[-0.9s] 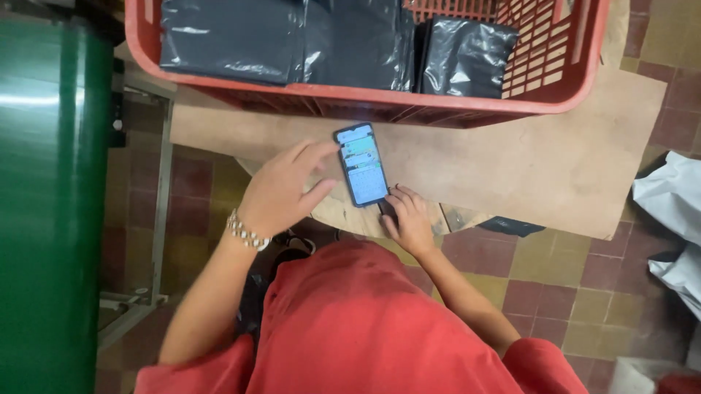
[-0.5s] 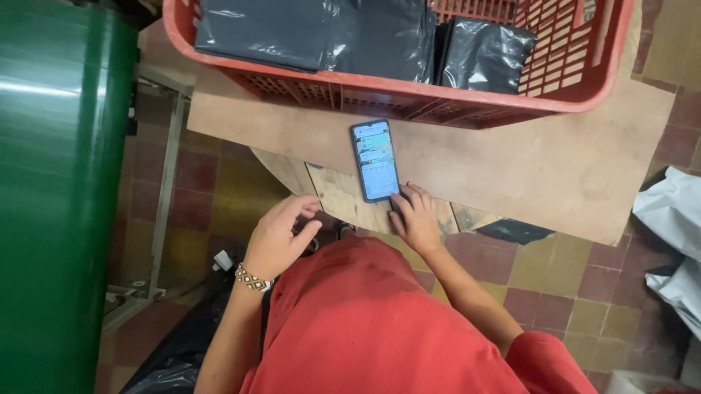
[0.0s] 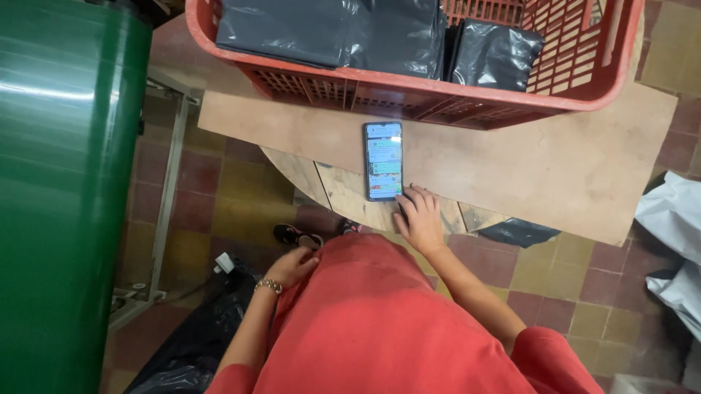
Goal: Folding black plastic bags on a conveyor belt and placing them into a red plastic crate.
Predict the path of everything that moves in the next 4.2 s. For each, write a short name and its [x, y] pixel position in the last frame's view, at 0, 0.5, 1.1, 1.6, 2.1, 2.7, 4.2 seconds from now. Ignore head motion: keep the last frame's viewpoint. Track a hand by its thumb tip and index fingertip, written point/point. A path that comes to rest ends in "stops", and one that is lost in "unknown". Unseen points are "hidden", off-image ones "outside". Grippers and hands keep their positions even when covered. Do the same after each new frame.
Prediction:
left hand: [320, 259]/[316, 254] [313, 267]/[312, 270] [305, 272]/[302, 281] [305, 271]/[299, 283] [306, 271]/[301, 285] [307, 271]/[301, 285] [230, 338]/[224, 351]
right hand: [394, 213]/[395, 196] [393, 215]/[393, 199] [392, 218]/[392, 202] [393, 218]/[393, 202] [394, 218]/[393, 202] [392, 219]/[393, 206] [225, 308]/[230, 303]

